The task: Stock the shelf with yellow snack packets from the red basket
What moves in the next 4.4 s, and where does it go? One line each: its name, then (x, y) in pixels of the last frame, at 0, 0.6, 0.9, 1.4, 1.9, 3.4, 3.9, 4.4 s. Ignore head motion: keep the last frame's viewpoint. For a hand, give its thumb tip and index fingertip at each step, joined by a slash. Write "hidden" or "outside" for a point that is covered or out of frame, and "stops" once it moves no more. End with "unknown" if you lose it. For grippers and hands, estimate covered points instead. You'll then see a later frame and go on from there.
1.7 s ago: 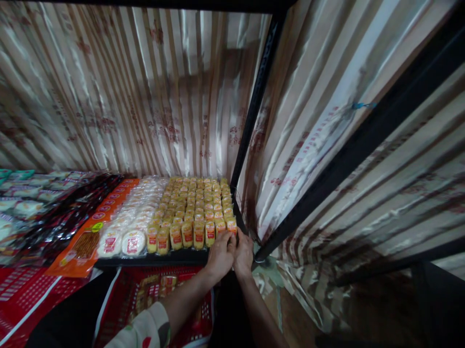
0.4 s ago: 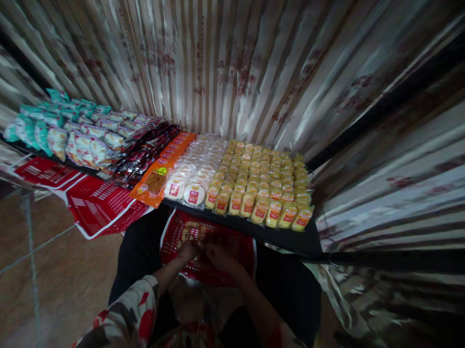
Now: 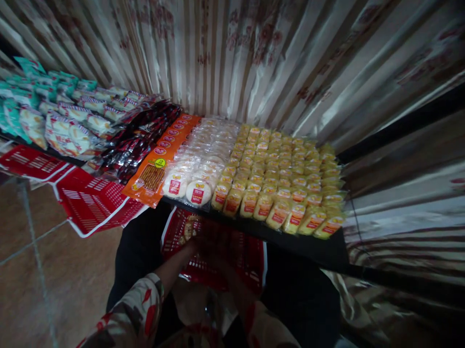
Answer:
yellow snack packet: hidden hidden (215, 251) (244, 267) (291, 260) (360, 161) hidden hidden

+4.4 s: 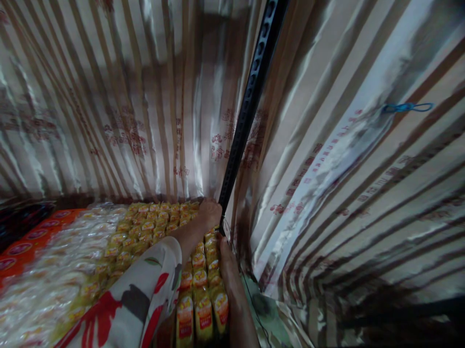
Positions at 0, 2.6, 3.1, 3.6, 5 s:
yellow snack packet: hidden hidden hidden outside (224, 223)

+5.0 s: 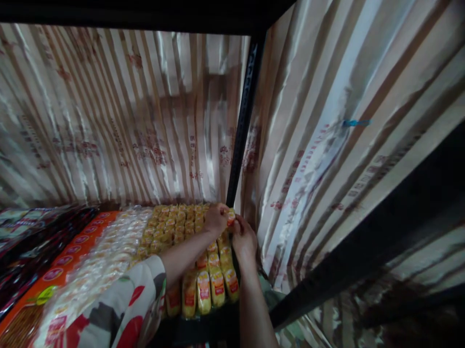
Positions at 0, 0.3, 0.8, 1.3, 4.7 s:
yellow snack packet: (230, 217) (233, 216) (231, 219) (229, 218) (219, 220)
left hand: (225, 215)/(229, 211) (228, 212)/(232, 209) (228, 211)/(230, 209) (226, 215)/(229, 214) outside
right hand: (236, 221)/(234, 215) (238, 221)/(235, 214) (237, 224)/(235, 219) (224, 227)/(222, 221) outside

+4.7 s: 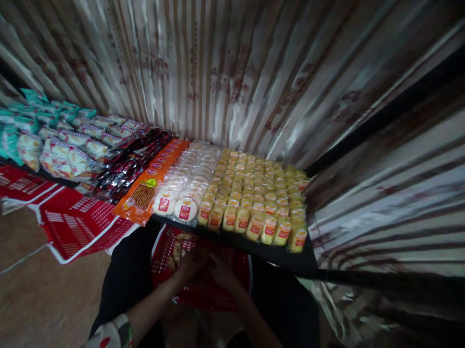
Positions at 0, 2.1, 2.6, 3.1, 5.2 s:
left hand: (207, 257)/(206, 251) (315, 189)/(314, 184) (317, 187)/(316, 185) (344, 229)/(359, 223) unknown
right hand: (205, 261)/(199, 255) (317, 201)/(304, 197) unknown

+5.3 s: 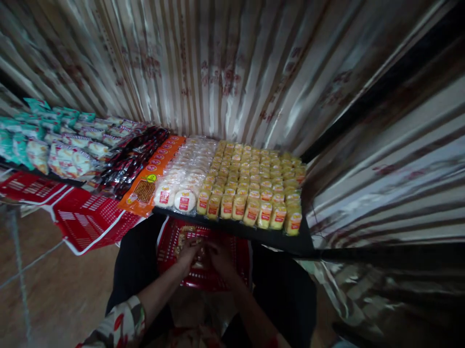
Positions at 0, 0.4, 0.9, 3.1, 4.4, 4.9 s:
yellow snack packet: (203, 247) (211, 243) (242, 242) (308, 180) (302, 182) (302, 182)
right hand: (209, 248)/(202, 243) (220, 254)/(218, 244) (257, 253)/(250, 240) (319, 193)/(302, 192) unknown

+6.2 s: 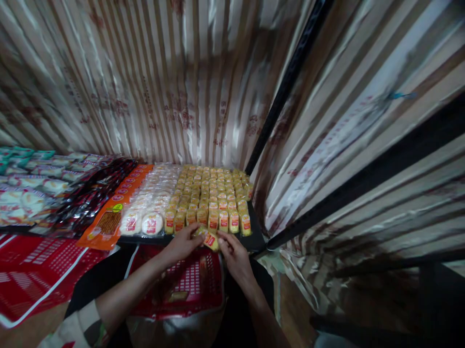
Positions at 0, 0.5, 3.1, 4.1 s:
yellow snack packet: (209, 239) (244, 192) (248, 195) (248, 195)
left hand: (207, 236)/(208, 230) (241, 192)/(239, 183) (250, 204)/(255, 206) unknown
right hand: (221, 240)/(217, 233) (253, 212)/(250, 207) (260, 217)/(255, 207) unknown

